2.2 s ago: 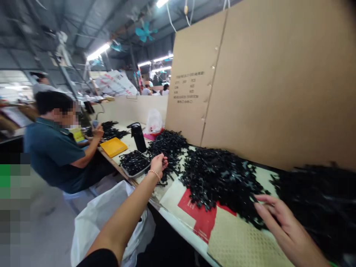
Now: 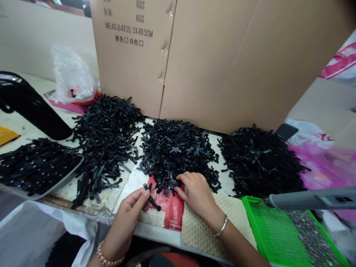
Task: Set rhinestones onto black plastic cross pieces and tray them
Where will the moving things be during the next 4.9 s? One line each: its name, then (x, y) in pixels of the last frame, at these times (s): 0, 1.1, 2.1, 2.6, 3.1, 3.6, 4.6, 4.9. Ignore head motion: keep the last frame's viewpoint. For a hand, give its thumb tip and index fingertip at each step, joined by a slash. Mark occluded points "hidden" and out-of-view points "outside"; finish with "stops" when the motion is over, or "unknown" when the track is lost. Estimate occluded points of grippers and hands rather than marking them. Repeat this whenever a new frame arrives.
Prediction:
long black plastic piece: (152, 200) (188, 219) (196, 243) (195, 236) (196, 229) (197, 227) (198, 230) (192, 224)
small black plastic cross piece: (175, 183) (190, 197) (198, 204) (194, 203) (195, 200) (194, 197) (195, 198) (198, 198)
left hand: (151, 192)/(152, 203) (182, 204)/(186, 203) (199, 224)/(200, 231) (197, 217)/(202, 228) (201, 212)/(201, 223) (202, 211)/(200, 221) (200, 212)/(202, 222) (198, 211)/(190, 208)
right hand: (177, 187)/(177, 180) (201, 216)/(194, 208) (203, 202)/(194, 189) (198, 199)/(189, 189) (201, 201)/(192, 188) (199, 201)/(192, 187) (199, 203)/(192, 187) (201, 203)/(197, 189)

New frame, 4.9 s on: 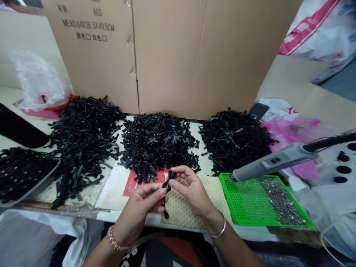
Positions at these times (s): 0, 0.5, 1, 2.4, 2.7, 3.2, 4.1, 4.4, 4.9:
long black plastic piece: (164, 202) (165, 200) (175, 206) (223, 200) (223, 202) (223, 202) (223, 206) stops
small black plastic cross piece: (170, 179) (158, 184) (166, 191) (223, 187) (224, 190) (225, 190) (226, 194) stops
grey corded electric screwdriver: (270, 163) (270, 163) (270, 163) (297, 165) (313, 192) (346, 205) (252, 146) stops
left hand: (167, 190)/(165, 190) (164, 187)/(151, 173) (175, 198)/(173, 195) (233, 195)/(220, 195) (236, 199)/(221, 198) (236, 199)/(221, 198) (237, 205)/(221, 203) (236, 203)/(221, 202) (235, 204)/(218, 200)
right hand: (170, 183)/(171, 172) (168, 190)/(170, 186) (177, 201)/(174, 193) (250, 169)/(255, 156) (268, 182)/(263, 176) (280, 194)/(274, 188) (251, 221)/(254, 214) (246, 220)/(246, 207) (251, 198)/(247, 195)

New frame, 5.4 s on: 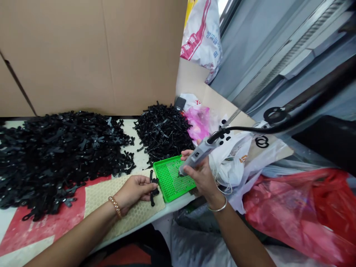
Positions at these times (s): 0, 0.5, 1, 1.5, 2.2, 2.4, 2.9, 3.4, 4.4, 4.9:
grey corded electric screwdriver: (197, 156) (196, 161) (203, 174) (202, 174) (200, 175) (204, 174) (209, 159) (190, 153) (220, 161) (189, 154)
right hand: (185, 167)/(192, 150) (183, 167)/(183, 158) (187, 173)/(185, 171) (185, 174)/(184, 171) (182, 175)/(182, 172) (188, 172)/(187, 169) (195, 153)/(188, 151) (181, 150)/(175, 149) (208, 153)/(199, 145) (179, 150)/(174, 147)

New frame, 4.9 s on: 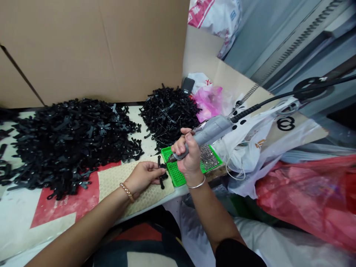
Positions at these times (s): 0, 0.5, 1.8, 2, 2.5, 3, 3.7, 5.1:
right hand: (188, 134)/(182, 132) (184, 135)/(180, 133) (181, 138)/(178, 135) (182, 138)/(178, 135) (181, 138)/(178, 136) (181, 139)/(178, 136) (182, 139)/(178, 135) (179, 140)/(177, 137)

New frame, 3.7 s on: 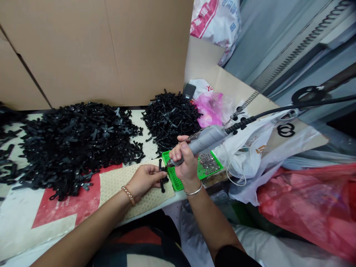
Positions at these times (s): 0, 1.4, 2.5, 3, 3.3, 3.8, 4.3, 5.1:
grey corded electric screwdriver: (199, 143) (197, 145) (170, 164) (183, 153) (191, 147) (202, 138) (203, 140) (204, 152)
right hand: (183, 143)/(179, 140) (180, 144)/(178, 141) (170, 136)/(167, 145) unknown

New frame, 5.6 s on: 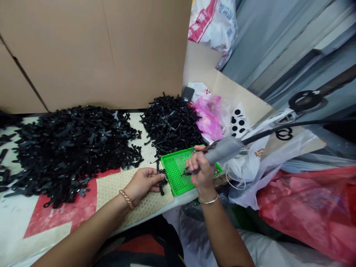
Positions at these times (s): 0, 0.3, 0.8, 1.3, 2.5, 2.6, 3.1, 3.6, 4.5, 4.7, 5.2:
grey corded electric screwdriver: (216, 154) (199, 155) (198, 156) (197, 156) (196, 159) (196, 159) (191, 161) (219, 146) (202, 156) stops
left hand: (170, 176)/(159, 179) (169, 175)/(158, 179) (169, 175)/(158, 179) (168, 175)/(158, 178) (168, 174)/(159, 178) (168, 174)/(159, 179) (167, 174)/(157, 179) (166, 174)/(161, 177) (163, 180)/(164, 177) stops
right hand: (196, 153)/(194, 150) (182, 157)/(179, 152) (180, 157)/(178, 153) (179, 158)/(177, 152) (174, 161)/(176, 156) (174, 162)/(175, 157) (168, 169)/(165, 165) (197, 147)/(196, 142) (187, 157)/(186, 153) (187, 157)/(186, 153) (187, 159)/(188, 156)

